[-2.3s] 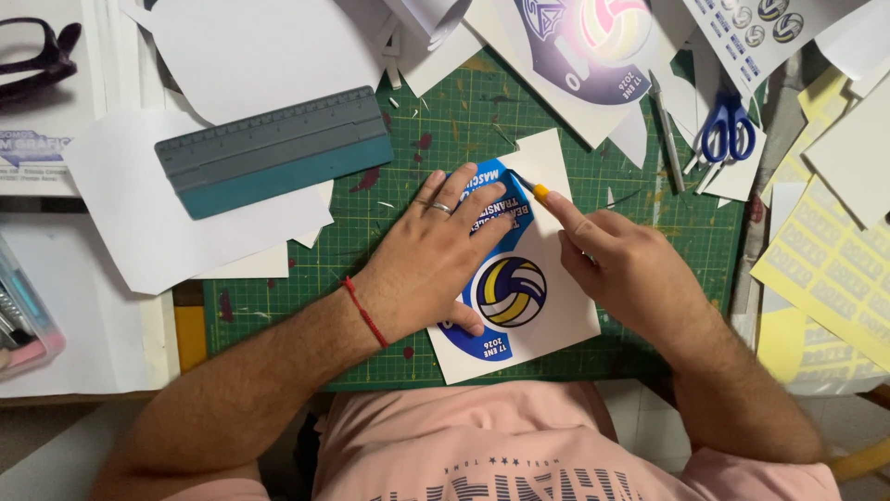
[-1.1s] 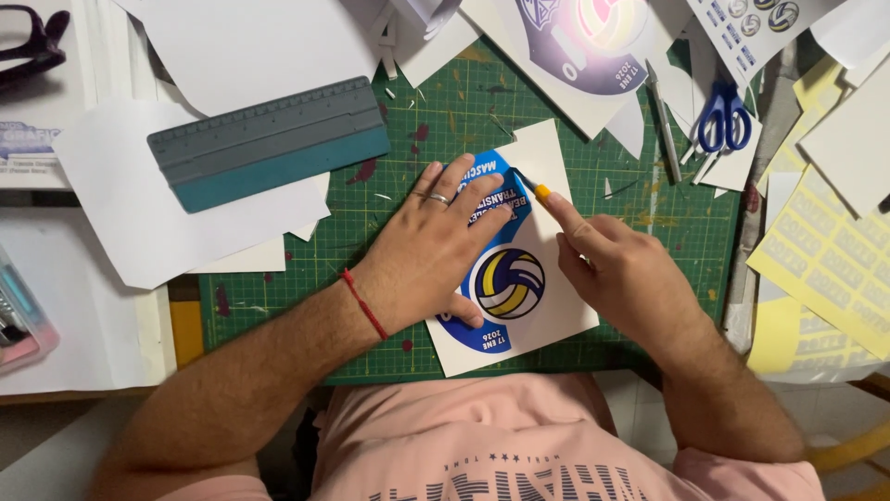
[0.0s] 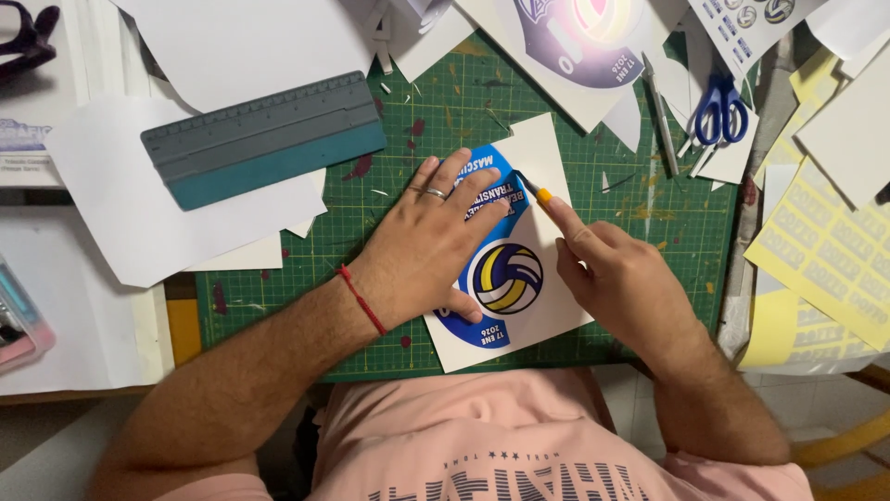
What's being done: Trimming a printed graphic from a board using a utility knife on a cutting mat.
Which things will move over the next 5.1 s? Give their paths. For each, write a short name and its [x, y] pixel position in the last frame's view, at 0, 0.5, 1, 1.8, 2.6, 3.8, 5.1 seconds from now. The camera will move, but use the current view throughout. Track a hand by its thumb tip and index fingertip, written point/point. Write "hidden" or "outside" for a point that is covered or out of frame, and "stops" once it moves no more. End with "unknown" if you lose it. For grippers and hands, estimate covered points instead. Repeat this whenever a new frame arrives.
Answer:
yellow utility knife: [547, 199] [548, 203] [550, 210] [551, 217] [552, 228] [578, 230] [538, 174]
right hand: [565, 251]/[549, 203] [565, 258]/[553, 205] [567, 263]/[555, 212] [560, 273]/[556, 221] [556, 283]/[556, 229] [586, 283]/[588, 238] [555, 211]/[545, 166]

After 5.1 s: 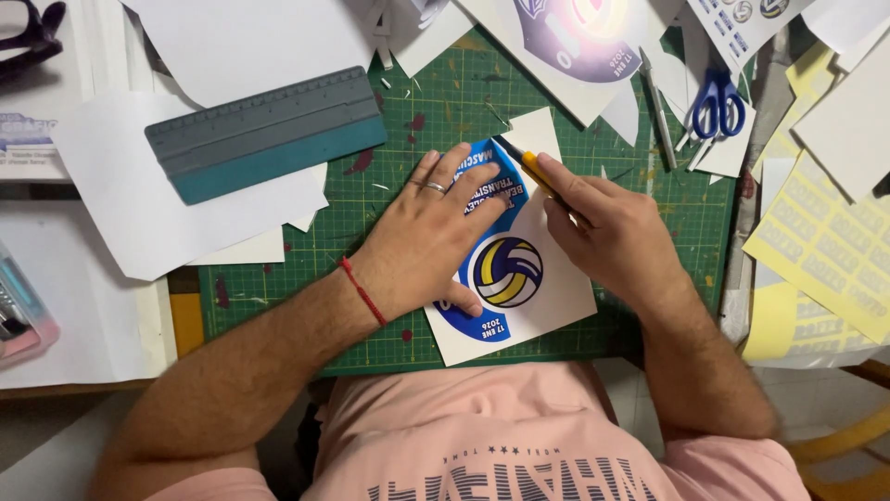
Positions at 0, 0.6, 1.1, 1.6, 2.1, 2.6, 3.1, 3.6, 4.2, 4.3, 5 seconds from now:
yellow utility knife: [535, 167] [533, 165] [528, 160] [534, 167] [540, 175] [544, 185] [546, 195] [550, 207] [551, 222] [552, 226] [558, 231]
right hand: [553, 204]/[542, 159] [552, 203]/[534, 156] [558, 201]/[528, 157] [566, 214]/[538, 162] [568, 226]/[540, 170] [573, 237]/[548, 177] [567, 249]/[551, 191] [569, 265]/[554, 206] [557, 279]/[555, 220] [555, 285]/[556, 224] [563, 284]/[562, 226]

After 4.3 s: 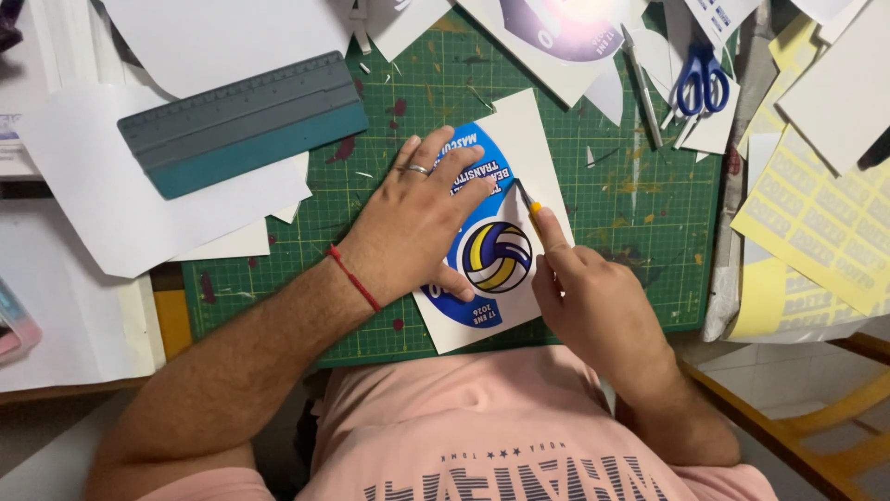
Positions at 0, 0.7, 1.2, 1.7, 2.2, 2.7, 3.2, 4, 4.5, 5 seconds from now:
yellow utility knife: [538, 210] [544, 215] [520, 147] [517, 146] [515, 147] [515, 144] [526, 158] [539, 185] [541, 200] [542, 211]
right hand: [544, 270]/[543, 208] [551, 268]/[548, 210] [549, 186]/[523, 144] [541, 184]/[521, 141] [541, 187]/[517, 140] [553, 192]/[513, 138] [563, 204]/[528, 150] [570, 239]/[541, 177] [563, 252]/[541, 192] [555, 265]/[543, 203]

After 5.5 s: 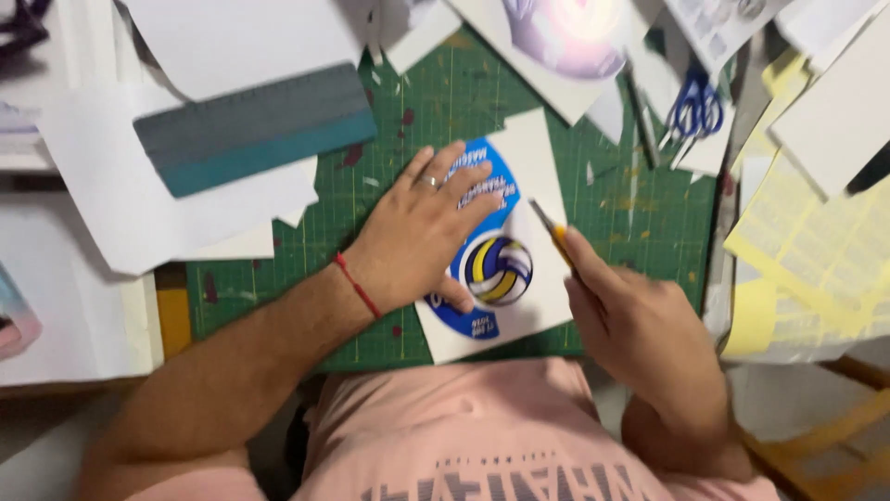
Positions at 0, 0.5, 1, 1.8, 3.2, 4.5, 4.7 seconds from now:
yellow utility knife: [562, 238] [702, 285] [659, 285] [638, 262] [580, 247] [551, 226] [550, 226]
white board with blue volleyball graphic: [491, 237] [500, 239] [486, 234] [510, 245] [515, 193] [506, 185] [505, 186]
left hand: [465, 309]/[498, 199] [464, 311]/[487, 177] [461, 230]/[539, 185] [653, 308]/[649, 293] [474, 278]/[478, 141] [495, 267]/[504, 126] [495, 267]/[504, 126]
right hand: [575, 290]/[566, 232] [711, 322]/[694, 270] [671, 308]/[649, 278] [666, 317]/[606, 239] [587, 275]/[582, 242] [567, 253]/[547, 220] [566, 257]/[547, 222]

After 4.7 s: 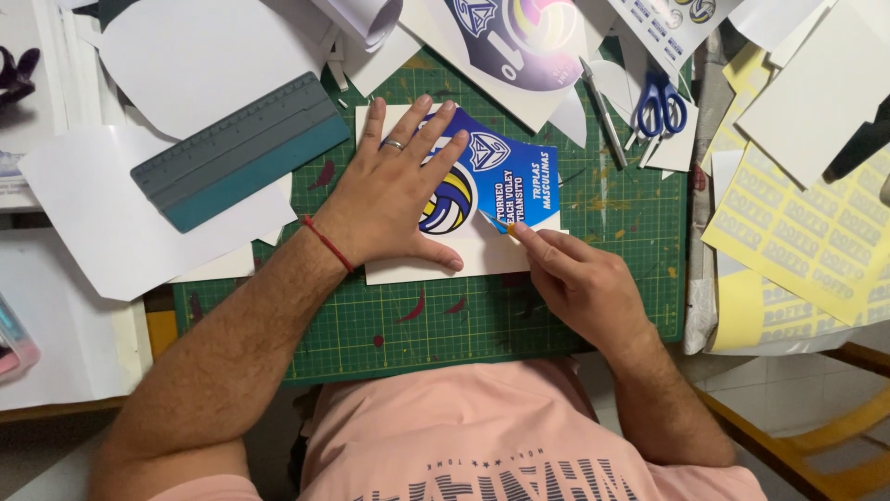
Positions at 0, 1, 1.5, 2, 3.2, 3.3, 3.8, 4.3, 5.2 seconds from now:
right hand: [533, 260]/[508, 227] [533, 258]/[515, 228] [532, 259]/[515, 228] [532, 258]/[514, 228] [534, 267]/[509, 225] [533, 267]/[510, 225] [537, 272]/[512, 229] [536, 276]/[514, 232] [539, 280]/[515, 236]

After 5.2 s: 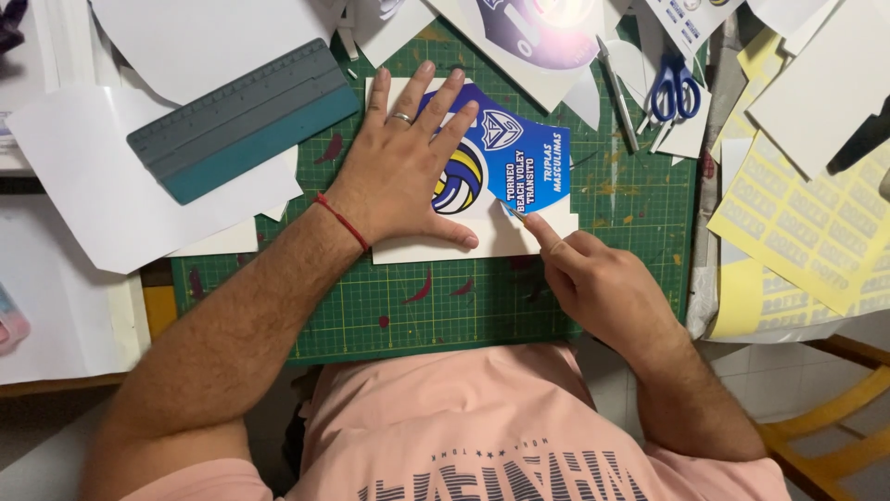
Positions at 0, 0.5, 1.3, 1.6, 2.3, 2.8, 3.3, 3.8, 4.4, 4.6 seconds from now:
yellow utility knife: [528, 220] [530, 224] [533, 233] [534, 238] [549, 242] [522, 210] stops
right hand: [550, 262]/[527, 216] [549, 268]/[530, 220] [551, 281]/[536, 229] [548, 287]/[537, 234] [569, 280]/[556, 242] [544, 241]/[525, 208] [544, 241]/[525, 208] [543, 246]/[519, 209] [544, 251]/[522, 212] [544, 253]/[522, 210]

